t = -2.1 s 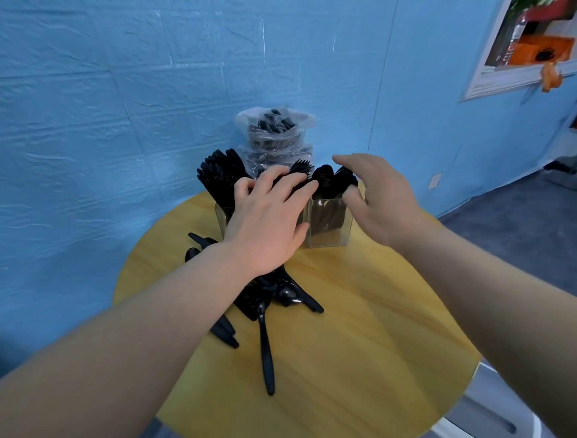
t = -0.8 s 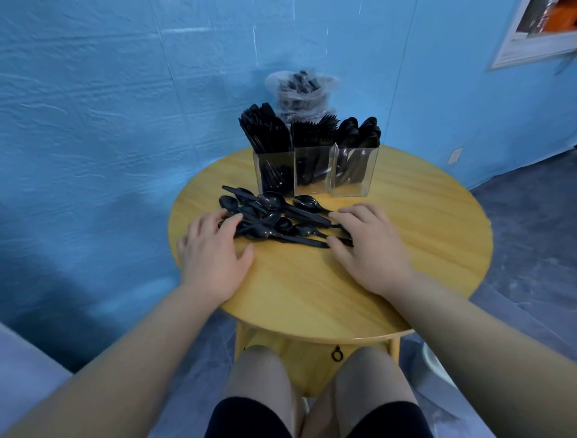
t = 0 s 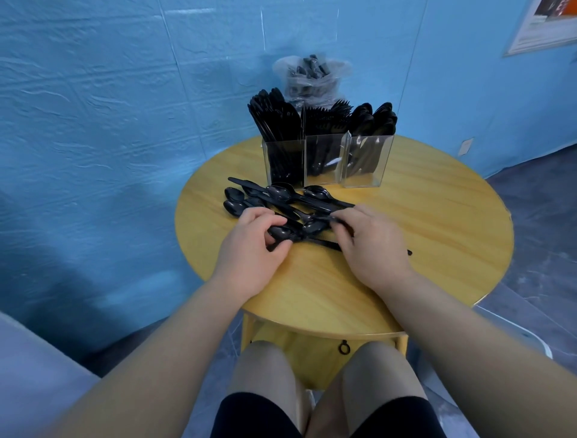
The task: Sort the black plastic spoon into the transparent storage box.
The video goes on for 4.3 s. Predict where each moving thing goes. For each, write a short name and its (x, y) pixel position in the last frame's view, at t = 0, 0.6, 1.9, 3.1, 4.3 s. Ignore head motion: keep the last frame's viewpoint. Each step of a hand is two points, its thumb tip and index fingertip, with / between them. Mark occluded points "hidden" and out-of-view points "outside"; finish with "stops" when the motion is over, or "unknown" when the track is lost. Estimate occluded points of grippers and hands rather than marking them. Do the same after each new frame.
black plastic spoon: (353, 240) (352, 240) (351, 243) (367, 191) (335, 197)
black plastic spoon: (308, 238) (314, 254) (265, 226) (307, 244) (331, 205)
left hand: (289, 239)/(289, 219) (290, 232)/(288, 237) (262, 217)/(261, 217) (318, 201)/(326, 202) (320, 210)/(321, 241)
right hand: (335, 220)/(331, 216) (338, 236)/(329, 224) (322, 248)/(338, 242) (331, 205)/(334, 202) (350, 186)/(355, 178)

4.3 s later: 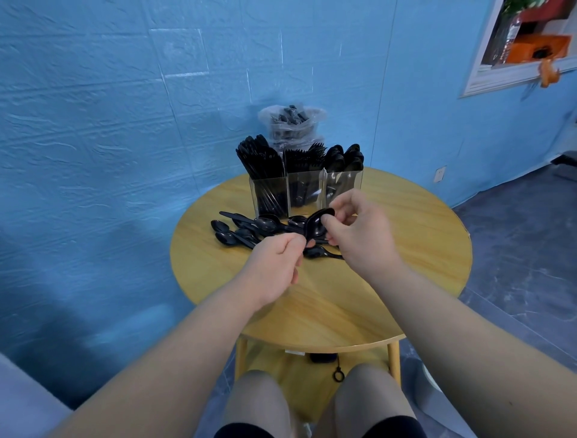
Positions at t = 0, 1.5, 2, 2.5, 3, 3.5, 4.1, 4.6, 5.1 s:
black plastic spoon: (312, 226) (341, 167) hidden hidden hidden hidden hidden hidden hidden
black plastic spoon: (308, 232) (341, 170) hidden hidden hidden hidden hidden hidden hidden
black plastic spoon: hidden (335, 265) (335, 265) (335, 265) (333, 272) (342, 274) (297, 236) (311, 248) (286, 241)
black plastic spoon: hidden (329, 240) (329, 240) (324, 254) (328, 258) (351, 249) (365, 232) (318, 242) (289, 238)
left hand: (299, 237)/(302, 264) (331, 172)/(333, 142) (303, 221)/(305, 205) (306, 268)/(308, 240) (319, 269)/(322, 246) (323, 266)/(324, 248) (274, 224)/(282, 215) (306, 234)/(321, 224) (278, 245)/(285, 241)
right hand: (324, 215)/(327, 209) (349, 141)/(341, 151) (346, 208)/(338, 204) (330, 262)/(330, 239) (345, 259)/(341, 252) (378, 242)/(371, 243) (393, 226)/(389, 216) (327, 232)/(322, 221) (320, 247)/(320, 237)

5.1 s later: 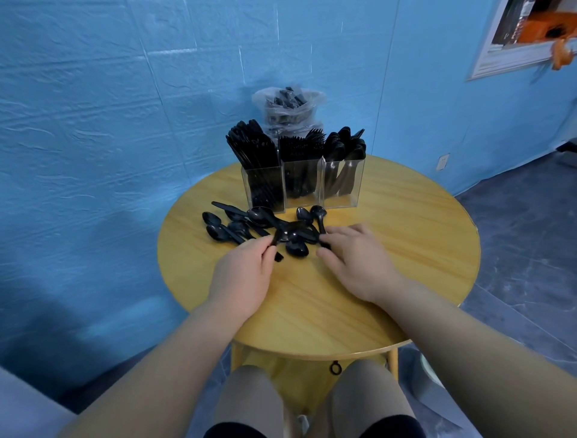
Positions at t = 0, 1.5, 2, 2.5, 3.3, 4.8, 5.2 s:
black plastic spoon: (281, 236) (291, 261) (289, 261) (289, 248) (299, 257) (352, 126) (340, 157)
black plastic spoon: (284, 234) (293, 260) (291, 260) (290, 246) (300, 257) (354, 119) (342, 151)
black plastic spoon: (321, 226) (325, 272) (323, 266) (312, 273) (304, 257) (353, 122) (342, 152)
black plastic spoon: (312, 226) (312, 226) (325, 264) (311, 274) (300, 263) (358, 104) (345, 131)
left hand: (272, 242)/(279, 237) (302, 268)/(288, 274) (292, 263)/(289, 273) (280, 249)/(287, 241) (300, 262)/(295, 254) (345, 154)/(338, 127) (337, 154)/(334, 127)
right hand: (317, 244)/(318, 232) (341, 269)/(327, 256) (344, 249)/(341, 229) (334, 259)/(327, 254) (321, 250)/(320, 240) (372, 86)/(365, 93) (353, 125)/(354, 142)

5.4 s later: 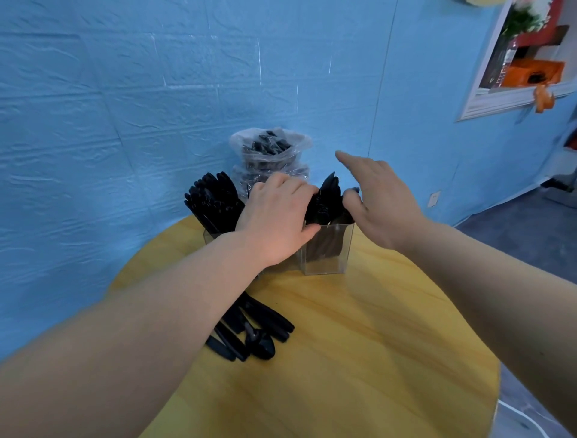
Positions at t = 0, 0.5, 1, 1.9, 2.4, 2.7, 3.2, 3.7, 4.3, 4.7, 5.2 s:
black plastic spoon: hidden hidden hidden (272, 334) (307, 326) (310, 324) (211, 320) (210, 355) (304, 346) (309, 325) (317, 249)
black plastic spoon: hidden hidden hidden (218, 311) (218, 311) (215, 320) (220, 322) (210, 355) (300, 345) (304, 321) (314, 246)
black plastic fork: hidden hidden hidden hidden hidden hidden hidden hidden (292, 329) (294, 313) (236, 161)
black plastic spoon: (248, 328) (248, 328) (246, 329) (280, 354) stops
left hand: (322, 219)/(317, 180) (303, 237)/(307, 200) (238, 349)/(236, 312) (232, 360)/(240, 324) (236, 360)/(238, 316) (225, 348)/(232, 319) (182, 293)/(202, 299) (220, 313)/(233, 332) (274, 324)/(287, 303) (277, 288)/(285, 284) (228, 117)/(238, 121)
right hand: (349, 186)/(338, 155) (346, 214)/(331, 186) (264, 337)/(256, 309) (258, 341)/(282, 341) (300, 330)/(311, 338) (303, 329)/(312, 337) (297, 316)/(296, 322) (264, 306)/(254, 282) (344, 303)/(329, 306) (348, 278)/(341, 278) (365, 208)/(358, 205)

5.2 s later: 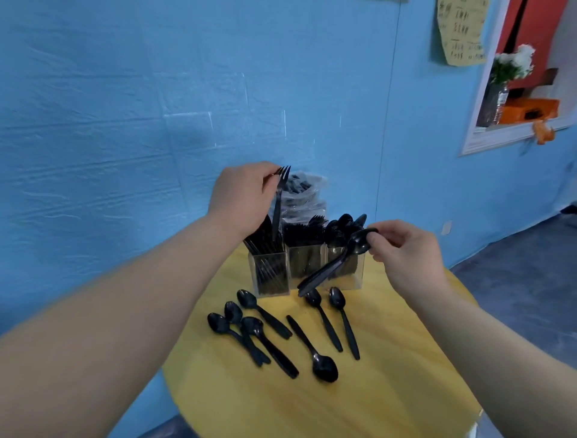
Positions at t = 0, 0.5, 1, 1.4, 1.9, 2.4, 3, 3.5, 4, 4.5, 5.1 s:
black plastic spoon: (337, 261) (352, 261) (368, 178) (341, 214) hidden hidden hidden hidden hidden hidden hidden
black plastic spoon: (334, 260) (350, 261) (366, 178) (340, 214) hidden hidden hidden hidden hidden hidden hidden
black plastic fork: (279, 200) (302, 218) hidden hidden hidden hidden hidden hidden hidden hidden hidden
black plastic spoon: (312, 349) (312, 349) (312, 349) (312, 349) (312, 349) (312, 349) (310, 333) (275, 327) (271, 321) (269, 318) (282, 324)
black plastic spoon: (324, 319) (324, 319) (324, 319) (324, 319) (324, 319) (324, 319) (324, 319) (324, 319) (338, 329) (331, 336) (287, 319)
black plastic spoon: (344, 321) (344, 321) (344, 321) (344, 321) (344, 321) (344, 321) (357, 332) (368, 365) (344, 328) (333, 335) (290, 316)
left hand: (274, 173)/(280, 174) (295, 196)/(296, 196) (334, 224)/(325, 212) (336, 240)/(327, 215) (335, 239)/(330, 207) (301, 318)/(320, 310) (310, 332)/(314, 323) (271, 332)/(275, 314) (264, 330)/(269, 319) (258, 326)/(264, 309) (272, 332)/(281, 321)
right hand: (371, 231)/(365, 229) (380, 232)/(376, 230) (395, 149)/(387, 143) (349, 187)/(342, 187) (343, 219)/(337, 206) (346, 320)/(328, 310) (354, 345)/(337, 337) (350, 330)/(353, 330) (328, 300)/(331, 304) (321, 309)/(316, 303) (293, 303)/(304, 290)

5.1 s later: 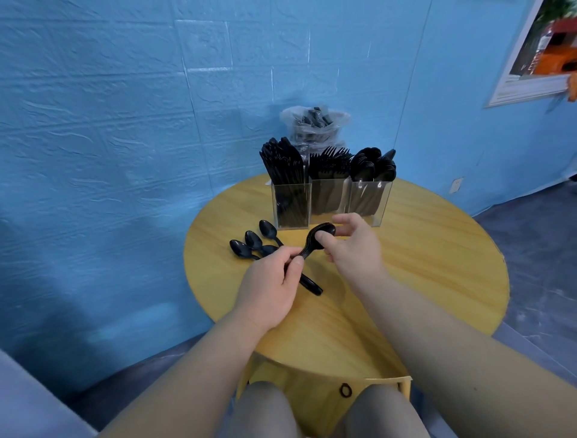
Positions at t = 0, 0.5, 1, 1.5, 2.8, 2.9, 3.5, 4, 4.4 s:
black plastic spoon: (306, 251) (332, 236) (395, 134) hidden hidden hidden hidden hidden hidden
black plastic spoon: (307, 250) (332, 235) (395, 135) hidden hidden hidden hidden hidden hidden
black plastic spoon: (309, 248) (337, 232) (398, 132) hidden hidden hidden hidden hidden hidden
black plastic spoon: (302, 279) (302, 279) (302, 279) (302, 279) (308, 262) (312, 261) (315, 283) (293, 252) (278, 233)
black plastic spoon: (279, 242) (279, 242) hidden hidden (313, 252) (318, 251) (321, 253) (344, 253) (364, 238)
left hand: (298, 255)/(305, 247) (322, 241)/(336, 233) (367, 171)/(369, 141) (344, 183)/(356, 155) (281, 263)/(282, 242) (285, 264)/(283, 242) (300, 269)/(304, 261) (272, 235)/(279, 236) (283, 216)/(295, 218)
right hand: (318, 231)/(329, 220) (361, 215)/(350, 212) (427, 98)/(416, 101) (384, 146)/(379, 133) (304, 260)/(308, 253) (307, 258)/(312, 256) (321, 247)/(323, 251) (347, 249)/(348, 257) (373, 235)/(360, 242)

